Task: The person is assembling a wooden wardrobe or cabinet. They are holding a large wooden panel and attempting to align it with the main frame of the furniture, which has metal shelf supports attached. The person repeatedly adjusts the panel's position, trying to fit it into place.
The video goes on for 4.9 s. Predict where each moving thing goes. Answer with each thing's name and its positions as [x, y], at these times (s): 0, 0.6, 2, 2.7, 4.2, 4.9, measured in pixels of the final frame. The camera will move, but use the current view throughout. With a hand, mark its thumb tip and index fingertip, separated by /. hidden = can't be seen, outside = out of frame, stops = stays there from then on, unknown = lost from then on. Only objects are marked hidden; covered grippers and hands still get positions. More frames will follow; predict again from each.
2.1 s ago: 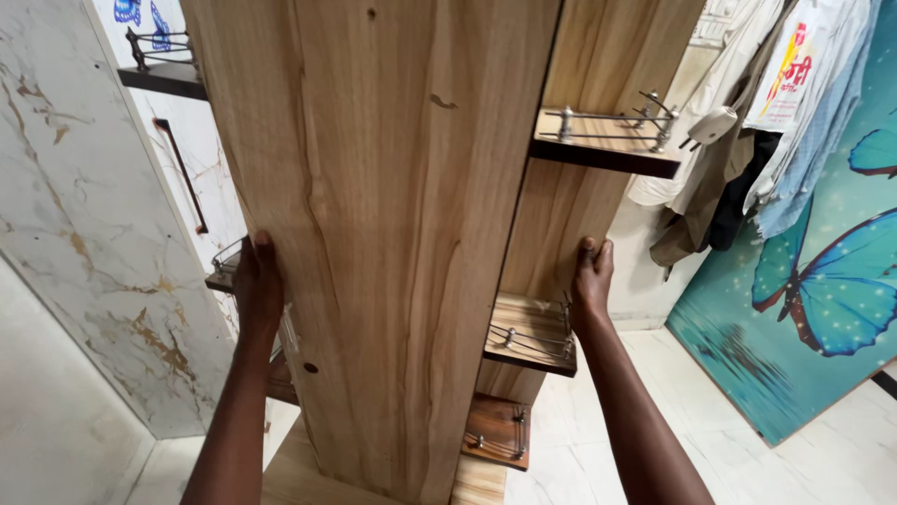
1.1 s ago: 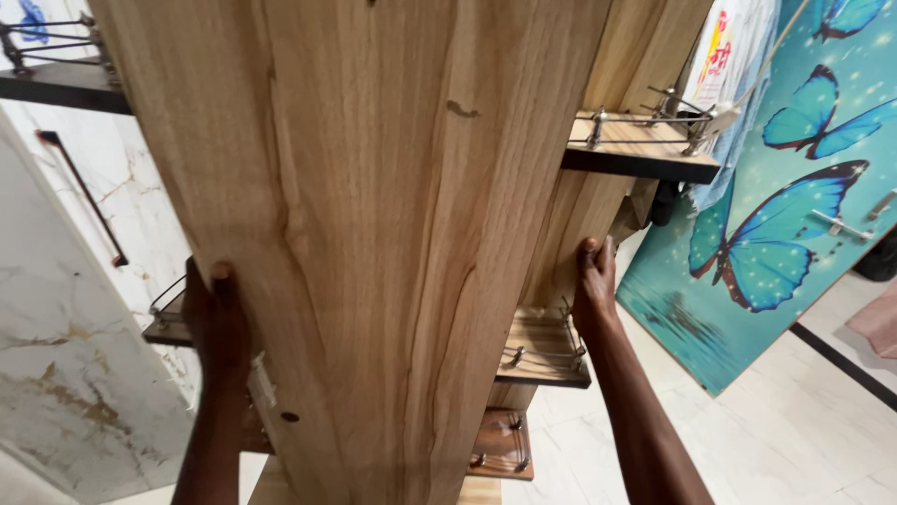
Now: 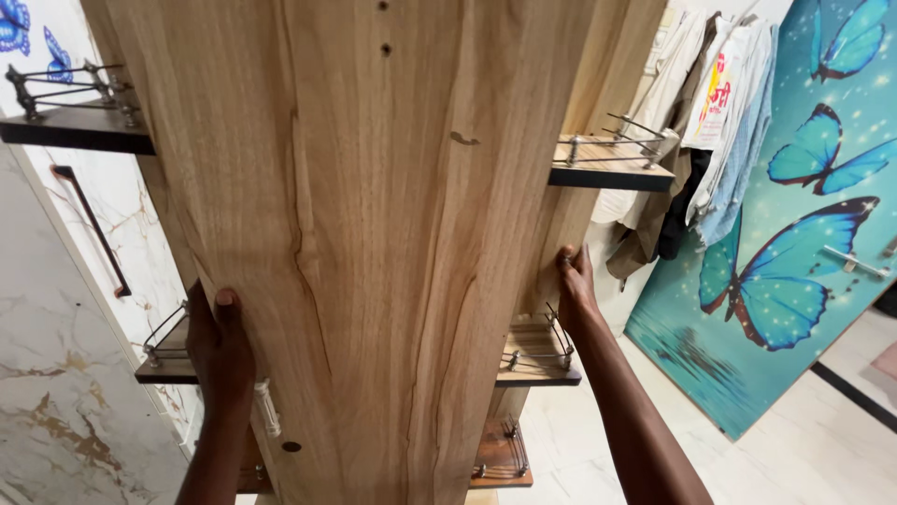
tall wooden cabinet with side shelves: [378, 267] [378, 282] [383, 273] [365, 270] [342, 280] [336, 267]
left hand: [225, 290]/[213, 272] [220, 304]/[216, 288] [186, 236]/[188, 226] [183, 237]/[204, 237] [138, 267]/[152, 264] [129, 258]/[135, 256]
right hand: [562, 242]/[572, 235] [562, 244]/[560, 249] [503, 323]/[513, 315] [496, 328]/[512, 308] [499, 325]/[522, 296] [486, 325]/[508, 296]

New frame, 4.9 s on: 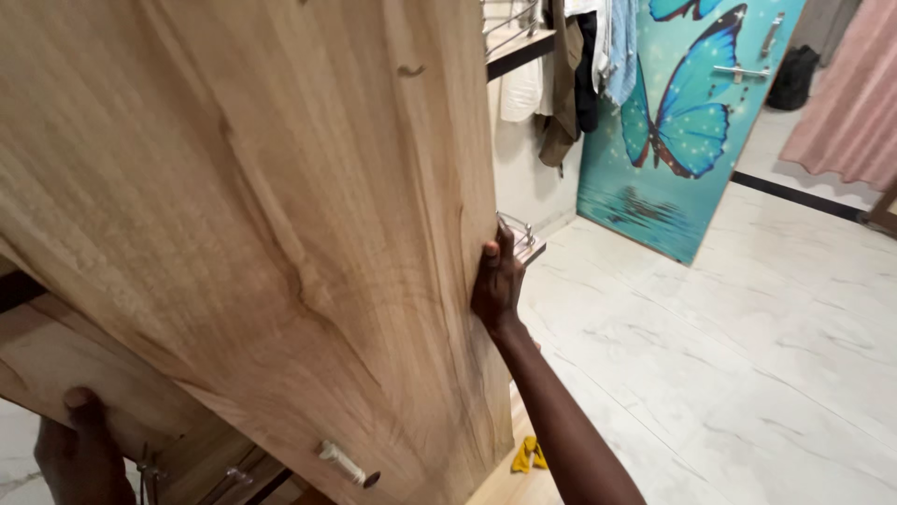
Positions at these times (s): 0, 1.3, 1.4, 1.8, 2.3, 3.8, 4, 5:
tall wooden cabinet with side shelves: [322, 267] [342, 273] [338, 278] [323, 307] [373, 288] [375, 286] [373, 286] [396, 265]
left hand: [78, 377]/[75, 375] [108, 391]/[129, 390] [103, 413]/[116, 410] [212, 457]/[179, 452] [264, 465]/[241, 452] [242, 460]/[215, 468] [242, 449]/[220, 455] [253, 401]/[239, 402]
right hand: [495, 244]/[495, 212] [540, 272]/[554, 245] [590, 239]/[592, 217] [522, 172]/[510, 158] [500, 183]/[484, 182] [492, 203]/[474, 197] [497, 203]/[478, 200] [519, 188]/[497, 187]

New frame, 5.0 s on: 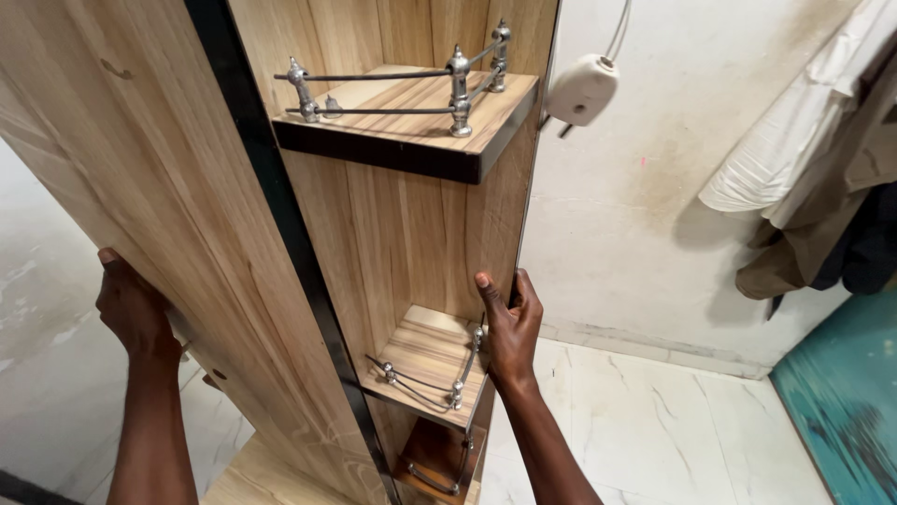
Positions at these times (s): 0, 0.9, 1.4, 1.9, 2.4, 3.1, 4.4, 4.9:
tall wooden cabinet with side shelves: [294, 252] [301, 242] [310, 232] [310, 243] [321, 247] [397, 261] [291, 212] [278, 206]
left hand: [102, 255]/[141, 253] [117, 246]/[154, 252] [147, 264]/[153, 252] [159, 267]/[160, 249] [190, 304]/[172, 273] [234, 319]/[232, 300] [187, 123]/[193, 120] [192, 120]/[214, 144]
right hand: [480, 281]/[507, 267] [486, 293]/[502, 283] [495, 280]/[516, 268] [507, 280]/[524, 272] [493, 408]/[525, 376] [398, 481]/[435, 456] [367, 263]/[440, 246] [319, 272]/[354, 249]

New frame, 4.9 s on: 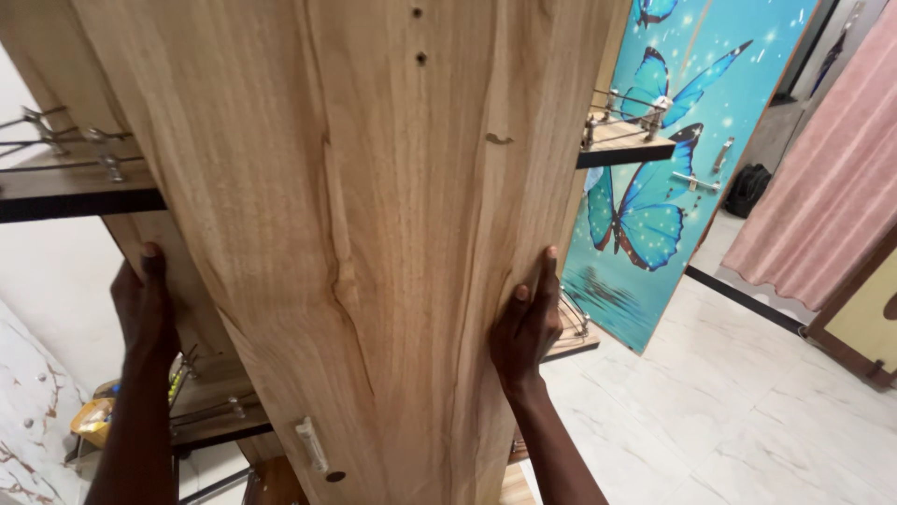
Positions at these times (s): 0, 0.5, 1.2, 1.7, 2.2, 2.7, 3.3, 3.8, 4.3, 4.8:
tall wooden cabinet with side shelves: [385, 274] [384, 280] [377, 289] [368, 304] [351, 317] [345, 327] [334, 330] [350, 322] [362, 317] [353, 317]
left hand: [150, 241]/[167, 264] [129, 260]/[150, 284] [108, 271]/[126, 296] [113, 271]/[132, 301] [109, 270]/[123, 318] [113, 268]/[133, 307] [108, 274]/[130, 313] [98, 277]/[130, 300] [99, 282]/[130, 284] [115, 275]/[138, 299]
right hand: [527, 284]/[556, 250] [531, 279]/[556, 243] [538, 276]/[571, 241] [535, 270]/[562, 237] [533, 270]/[566, 234] [540, 270]/[574, 231] [536, 274]/[567, 237] [540, 276]/[572, 235] [533, 279]/[565, 239] [532, 282]/[570, 245]

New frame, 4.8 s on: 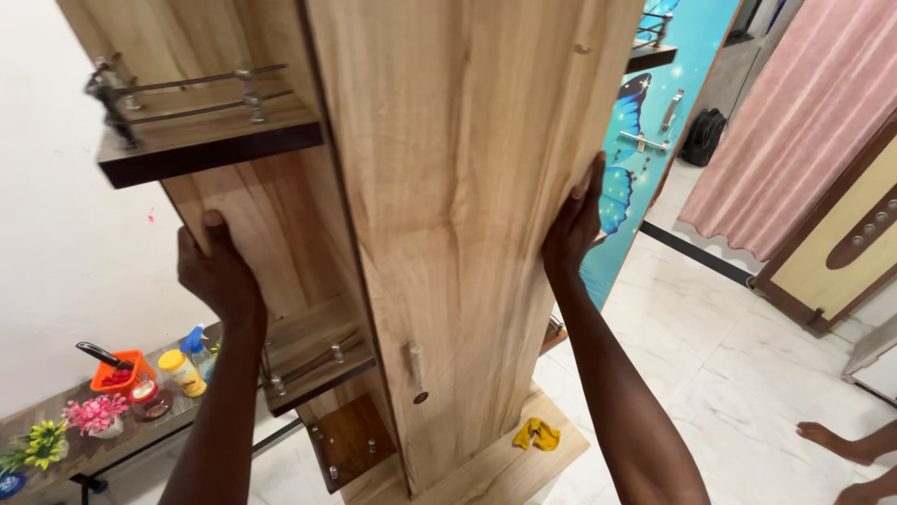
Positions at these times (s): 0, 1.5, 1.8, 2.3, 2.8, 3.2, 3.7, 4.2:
tall wooden cabinet with side shelves: [435, 231] [426, 209] [419, 218] [412, 233] [422, 242] [424, 249] [433, 251] [415, 235]
left hand: [211, 211]/[220, 237] [257, 239]/[231, 222] [260, 240]/[233, 225] [253, 242]/[223, 222] [254, 246]/[226, 221] [254, 245]/[227, 220] [265, 240]/[237, 217] [261, 233]/[239, 217]
right hand: [579, 189]/[603, 159] [479, 347]/[506, 310] [477, 345]/[504, 311] [462, 352]/[493, 321] [382, 393]/[443, 367] [387, 394]/[444, 369] [390, 394]/[455, 374] [388, 401]/[440, 363]

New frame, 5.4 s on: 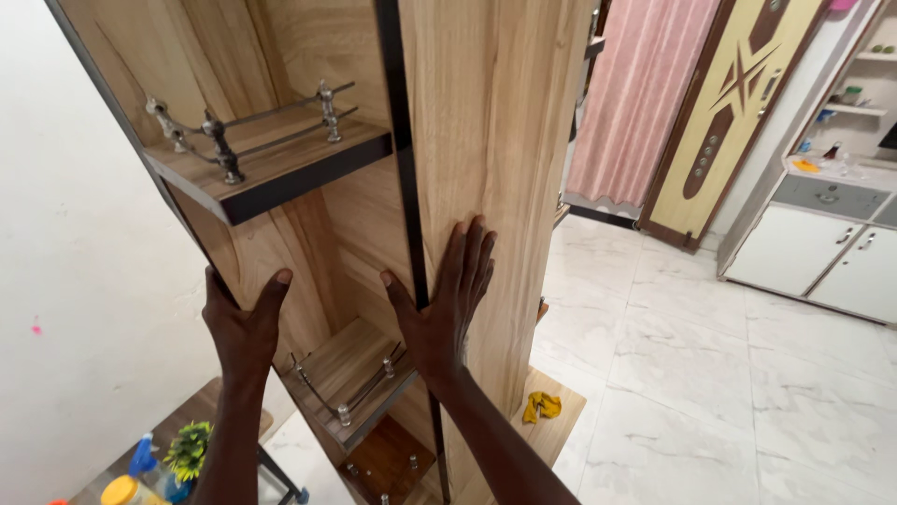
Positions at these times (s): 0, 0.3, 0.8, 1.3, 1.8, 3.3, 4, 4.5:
tall wooden cabinet with side shelves: [421, 252] [425, 259] [429, 263] [422, 262] [424, 261] [470, 195] [451, 188] [450, 197]
left hand: [286, 268]/[249, 252] [287, 267]/[249, 248] [289, 268]/[248, 246] [287, 270]/[245, 248] [326, 285]/[227, 247] [401, 247]/[353, 232] [407, 234]/[359, 241] [387, 247]/[376, 280]
right hand: [385, 273]/[463, 225] [386, 273]/[462, 230] [389, 275]/[464, 236] [388, 276]/[460, 234] [390, 282]/[451, 238] [506, 230]/[524, 183] [551, 115]/[549, 101] [505, 126]/[487, 121]

